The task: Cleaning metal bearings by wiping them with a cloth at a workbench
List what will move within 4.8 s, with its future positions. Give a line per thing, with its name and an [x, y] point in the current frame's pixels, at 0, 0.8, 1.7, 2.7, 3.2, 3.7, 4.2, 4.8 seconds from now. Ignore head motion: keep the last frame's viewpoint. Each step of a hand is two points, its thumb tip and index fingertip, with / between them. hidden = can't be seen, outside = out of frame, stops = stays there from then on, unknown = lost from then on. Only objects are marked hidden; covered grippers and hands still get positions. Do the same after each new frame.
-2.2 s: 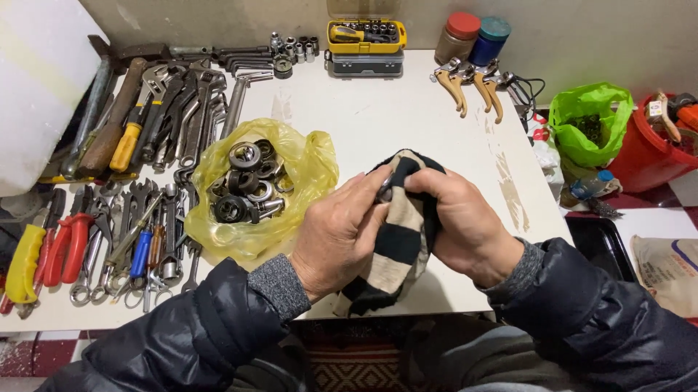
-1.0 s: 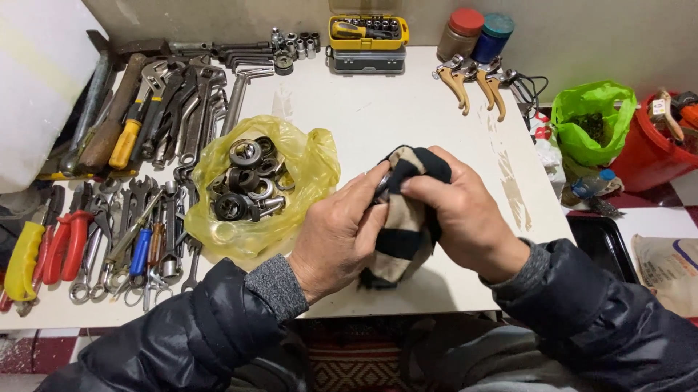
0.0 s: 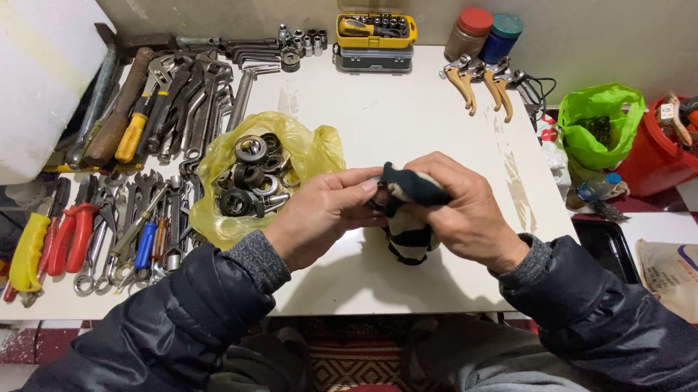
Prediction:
black and beige striped cloth: [410, 209] [405, 223] [409, 239] [408, 226] [404, 226] [412, 226] [418, 238] [426, 238]
silver metal bearing ring: [377, 194] [385, 196] [388, 201] [383, 191] [384, 187] [388, 194] [395, 225] [400, 225]
left hand: [376, 184]/[390, 171] [387, 189]/[392, 174] [396, 206]/[401, 180] [369, 179]/[385, 180] [377, 194]/[380, 172] [390, 201]/[393, 177] [404, 236]/[412, 209] [406, 236]/[412, 214]
right hand: [396, 204]/[391, 184] [403, 219]/[395, 183] [412, 227]/[401, 195] [411, 209]/[408, 179] [405, 200]/[400, 174] [410, 202]/[409, 179] [396, 204]/[401, 198] [405, 210]/[405, 198]

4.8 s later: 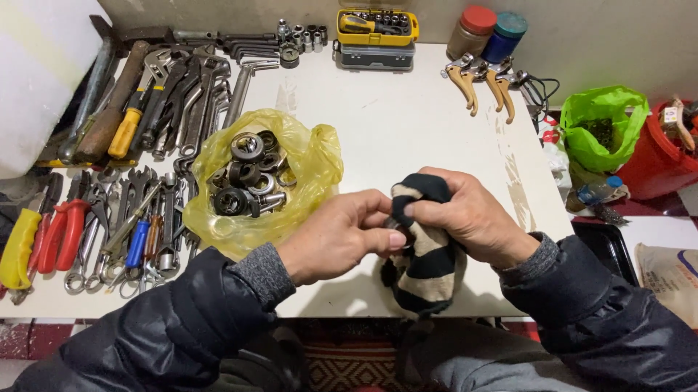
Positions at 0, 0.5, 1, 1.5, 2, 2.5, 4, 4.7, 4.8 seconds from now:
black and beige striped cloth: [423, 242] [426, 240] [414, 238] [415, 228] [418, 228] [418, 226] [408, 235] [414, 236] [414, 238]
silver metal bearing ring: [397, 228] [395, 220] [383, 200] [387, 201] [390, 205] [392, 220] [389, 208] [394, 217] [394, 211]
left hand: [404, 240]/[410, 217] [396, 230]/[399, 208] [388, 206]/[390, 188] [389, 205]/[387, 194] [402, 212]/[398, 197] [398, 216]/[400, 201] [392, 199]/[381, 186] [397, 219]/[394, 203] [394, 213]/[392, 199]
right hand: [403, 213]/[403, 201] [408, 212]/[406, 194] [405, 207]/[404, 198] [396, 193]/[401, 184] [405, 192]/[408, 182] [399, 193]/[404, 189] [410, 208]/[404, 187] [410, 210]/[406, 195] [413, 211]/[412, 198]

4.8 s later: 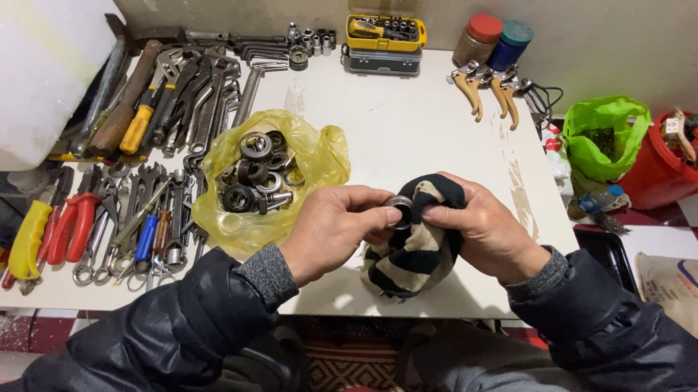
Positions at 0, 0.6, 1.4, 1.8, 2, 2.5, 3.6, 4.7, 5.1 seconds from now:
black and beige striped cloth: [419, 238] [418, 241] [408, 235] [412, 230] [413, 230] [417, 227] [429, 221] [409, 241] [414, 220]
silver metal bearing ring: [399, 211] [398, 216] [395, 205] [396, 197] [398, 197] [396, 191] [391, 189] [396, 200] [391, 202]
left hand: [400, 213]/[397, 200] [394, 215]/[393, 201] [386, 214]/[395, 194] [396, 214]/[390, 174] [400, 221]/[389, 173] [396, 210]/[393, 166] [394, 202]/[400, 171] [392, 199]/[396, 192] [389, 182]/[392, 205]
right hand: [418, 212]/[417, 199] [418, 216]/[414, 203] [422, 195]/[411, 195] [419, 210]/[417, 178] [419, 212]/[418, 179] [438, 194]/[434, 179] [435, 212]/[435, 175] [406, 238]/[401, 220] [416, 214]/[412, 176]

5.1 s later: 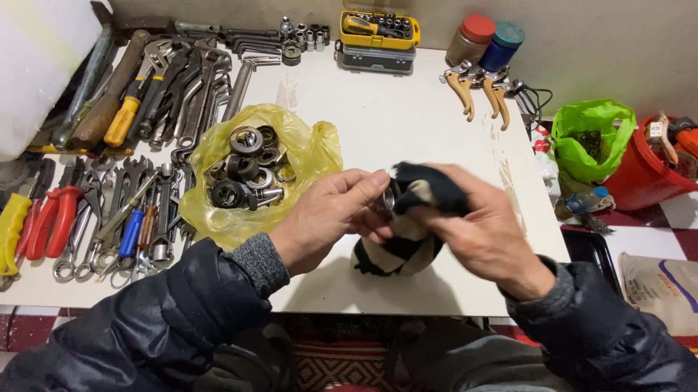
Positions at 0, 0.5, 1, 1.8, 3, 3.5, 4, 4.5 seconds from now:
black and beige striped cloth: [410, 216] [414, 238] [408, 242] [402, 245] [425, 223] [411, 237] stops
silver metal bearing ring: [387, 197] [396, 224] [395, 225] [396, 209] [395, 194] [396, 200] hidden hidden
left hand: [385, 177]/[388, 201] [404, 202]/[397, 212] [398, 198]/[396, 211] [400, 221]/[400, 193] [395, 192]/[401, 179] [397, 200]/[402, 194] [404, 207]/[406, 208] [407, 206]/[407, 207]
right hand: [412, 210]/[409, 172] [414, 219]/[409, 187] [410, 217]/[399, 196] [411, 217]/[404, 195] [417, 204]/[427, 173] [407, 217]/[410, 188] [419, 206]/[412, 175] [415, 213]/[406, 193]

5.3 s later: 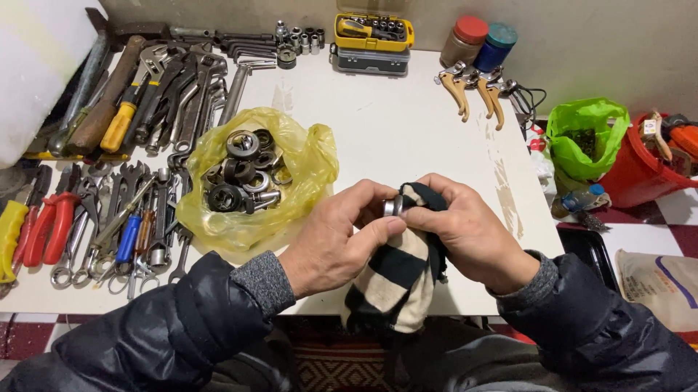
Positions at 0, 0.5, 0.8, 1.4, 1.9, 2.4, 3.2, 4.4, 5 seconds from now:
black and beige striped cloth: [399, 259] [409, 226] [415, 216] [402, 236] [403, 253] [405, 235] [416, 228] [416, 260] [407, 239]
silver metal bearing ring: [393, 206] [387, 214] [387, 190] [385, 201] [395, 204] [385, 214] [382, 206] [411, 215] [388, 224]
left hand: [400, 217]/[397, 198] [386, 190]/[392, 217] [376, 183]/[386, 184] [389, 207]/[388, 188] [404, 216]/[400, 191] [386, 195]/[388, 209] [379, 183]/[400, 195] [427, 234]/[420, 196] [396, 193]/[398, 224]
right hand: [400, 216]/[401, 206] [411, 203]/[414, 164] [419, 191]/[438, 160] [417, 216]/[412, 178] [412, 217]/[416, 200] [416, 224]/[402, 194] [420, 213]/[404, 186] [412, 221]/[425, 214] [407, 204]/[397, 213]

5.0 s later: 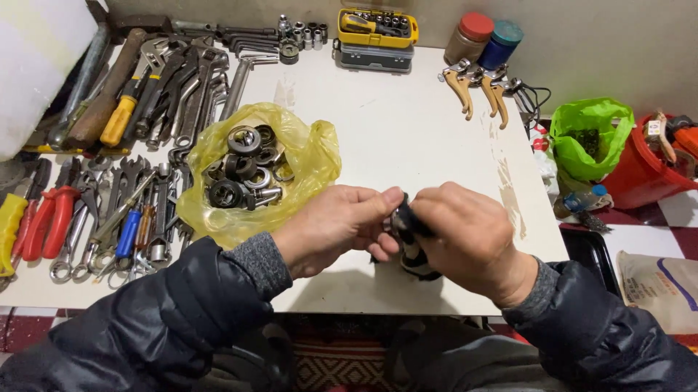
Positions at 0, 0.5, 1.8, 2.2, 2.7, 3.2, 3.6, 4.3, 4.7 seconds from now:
black and beige striped cloth: [411, 237] [408, 231] [396, 215] [401, 222] [407, 227] [427, 232] [424, 237] [421, 236] [420, 225]
silver metal bearing ring: [392, 222] [381, 202] hidden hidden hidden [411, 198] [404, 202] [405, 206] [398, 192]
left hand: [401, 191]/[402, 222] [384, 177]/[396, 194] [386, 181]/[388, 189] [393, 180]/[399, 209] [401, 181]/[396, 200] [407, 213]/[401, 190] [398, 196]/[399, 193] [407, 205]/[402, 202] [387, 180]/[393, 190]
right hand: [411, 202]/[401, 211] [414, 218]/[394, 196] [390, 224]/[394, 209] [383, 237]/[401, 228] [387, 232]/[417, 208] [432, 199]/[440, 182] [424, 194]/[422, 182] [423, 189]/[423, 179] [427, 191]/[440, 175]

